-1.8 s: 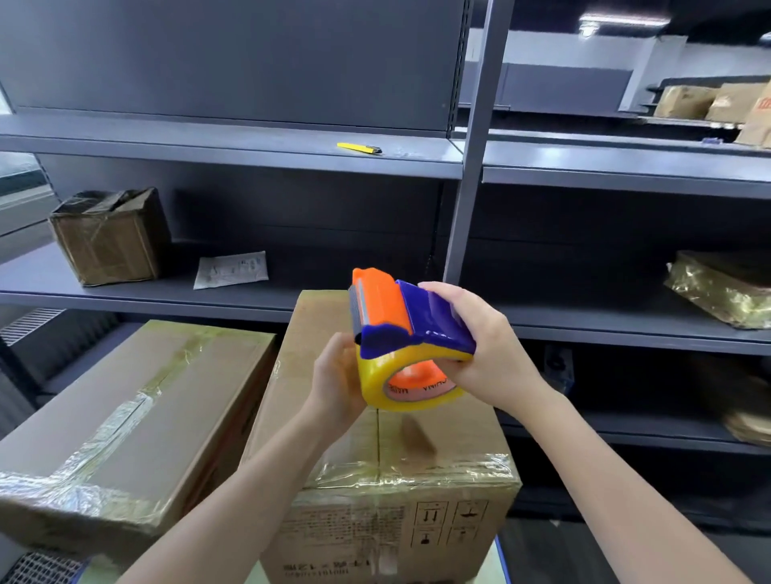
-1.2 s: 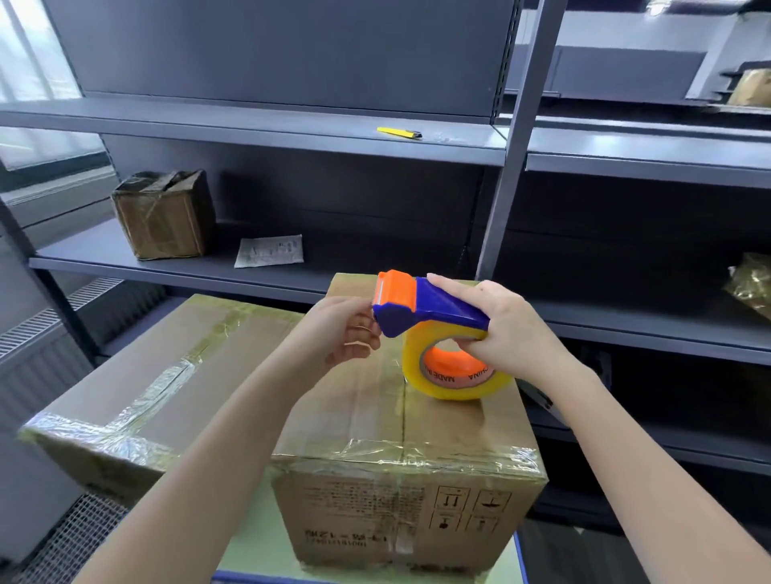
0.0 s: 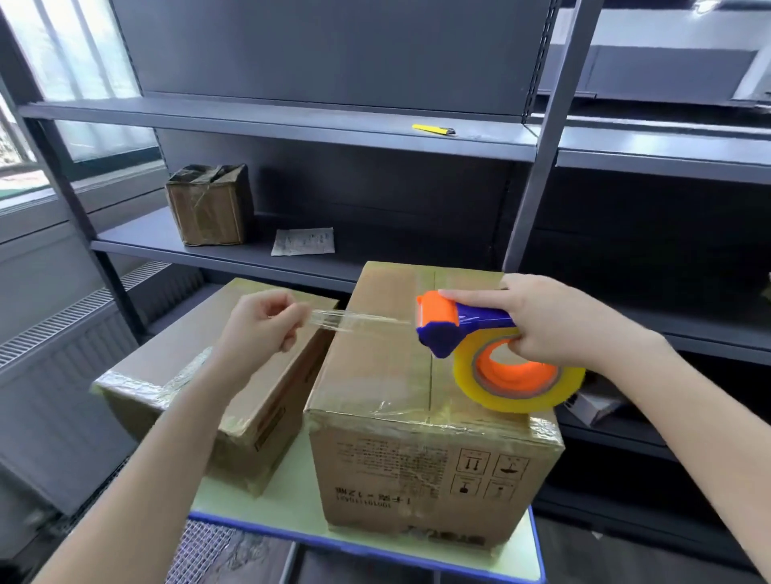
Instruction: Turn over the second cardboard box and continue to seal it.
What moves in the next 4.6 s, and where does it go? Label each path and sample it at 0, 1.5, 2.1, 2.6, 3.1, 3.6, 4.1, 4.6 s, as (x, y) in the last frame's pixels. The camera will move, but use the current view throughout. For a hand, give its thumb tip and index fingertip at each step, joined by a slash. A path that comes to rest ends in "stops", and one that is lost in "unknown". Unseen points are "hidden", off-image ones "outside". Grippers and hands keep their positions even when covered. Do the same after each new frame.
orange and blue tape dispenser with yellow tape roll: (496, 349) (457, 399) (462, 398) (425, 377) (549, 395) (549, 407) (506, 406) (595, 440)
tall cardboard box with printed symbols: (431, 403) (431, 403) (431, 403) (416, 387) (413, 384) (413, 380) (388, 376) (393, 374)
left hand: (313, 304)/(301, 327) (310, 413)/(292, 447) (365, 445)/(365, 403) (338, 396)/(342, 375) (338, 404)/(342, 373) (443, 436)/(433, 390) (402, 412)/(395, 378) (422, 432)/(402, 373)
right hand: (489, 323)/(438, 272) (439, 350)/(358, 335) (433, 351)/(359, 341) (408, 328)/(343, 320) (524, 354)/(446, 329) (507, 367)/(444, 344) (482, 362)/(415, 335) (578, 400)/(508, 359)

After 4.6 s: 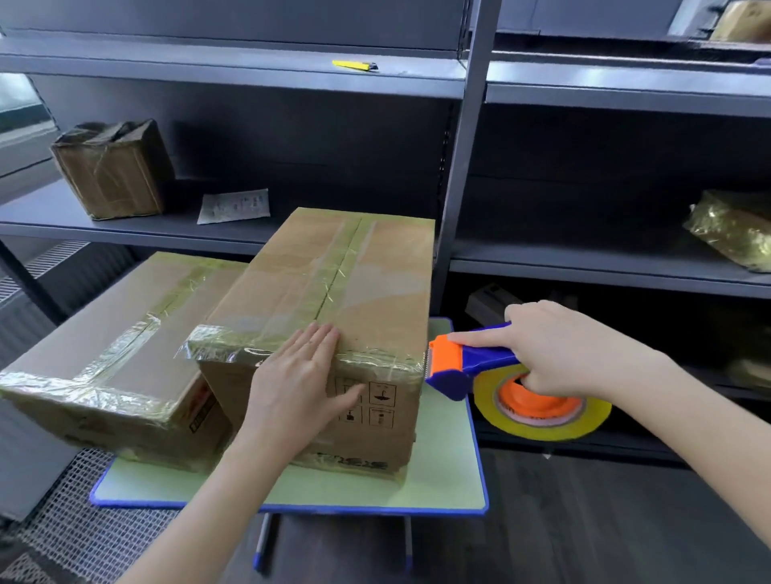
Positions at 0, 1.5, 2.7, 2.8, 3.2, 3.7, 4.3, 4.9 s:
orange and blue tape dispenser with yellow tape roll: (516, 380) (521, 386) (317, 280) (311, 280) stops
left hand: (356, 392)/(331, 336) (423, 359)/(424, 344) (175, 332)/(184, 368) (178, 334)/(183, 372) (203, 346)/(196, 367) (194, 348)/(181, 364) (224, 348)/(238, 320) (271, 359)/(283, 335)
right hand: (502, 343)/(431, 310) (517, 357)/(461, 315) (324, 311)/(277, 268) (310, 303)/(273, 267) (202, 323)/(195, 301) (191, 354)/(189, 309) (238, 355)/(236, 319) (296, 363)/(292, 339)

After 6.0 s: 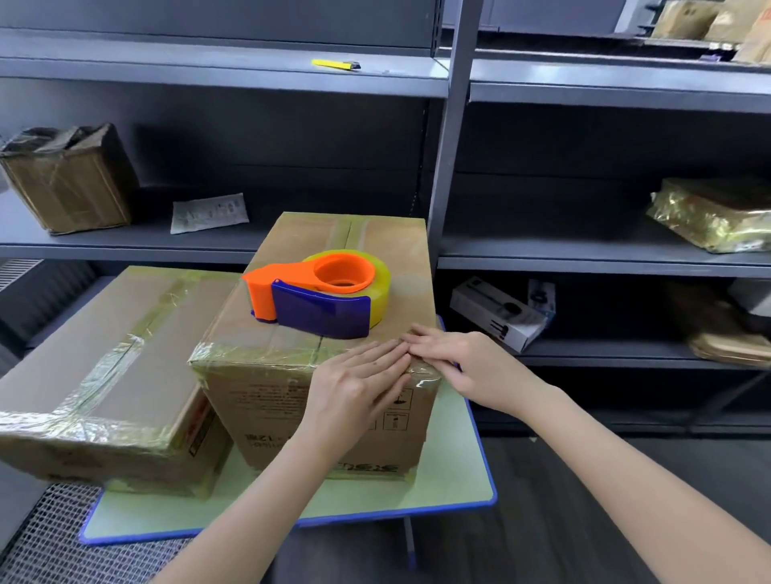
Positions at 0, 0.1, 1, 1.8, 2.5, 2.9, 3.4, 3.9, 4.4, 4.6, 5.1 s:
orange and blue tape dispenser with yellow tape roll: (317, 293) (317, 293) (317, 293) (317, 293) (317, 293) (317, 293) (303, 295) (308, 292) (287, 290) (250, 279) (181, 264)
left hand: (408, 371)/(410, 355) (417, 375)/(415, 357) (434, 378)/(426, 353) (305, 362)/(309, 345) (287, 364)/(295, 338) (287, 371)/(297, 338) (287, 381)/(299, 347) (284, 389)/(299, 351) (268, 336)/(286, 330) (237, 302)/(271, 320) (160, 282)/(170, 269)
right hand: (429, 355)/(404, 343) (450, 350)/(420, 332) (420, 378)/(413, 332) (415, 356)/(410, 324) (384, 361)/(389, 342) (373, 360)/(390, 345) (291, 317)/(319, 265) (290, 318)/(313, 295) (269, 317)/(294, 296) (235, 305)/(260, 295) (180, 286)/(189, 284)

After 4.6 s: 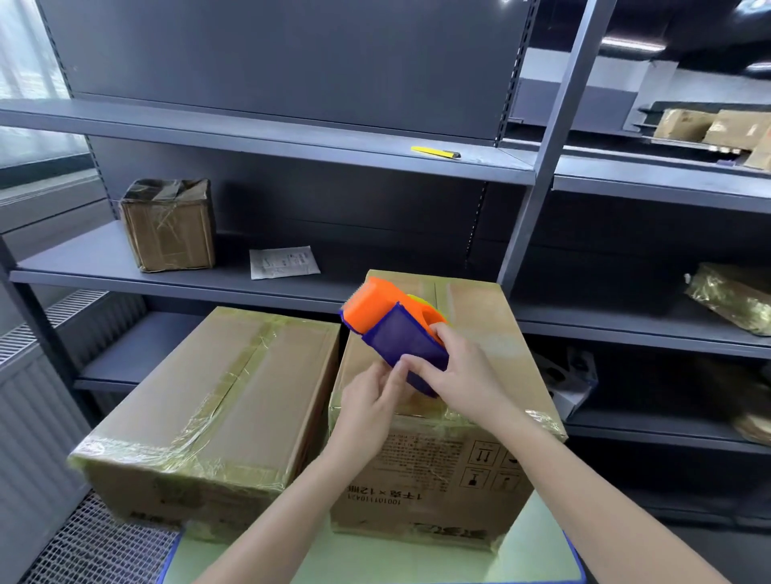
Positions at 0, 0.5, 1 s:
orange and blue tape dispenser with yellow tape roll: (398, 331) (338, 312) (256, 388)
left hand: (411, 352)/(416, 369) (332, 328)/(334, 317) (277, 390)/(266, 380)
right hand: (396, 354)/(413, 346) (348, 333)/(345, 331) (370, 370)/(368, 348)

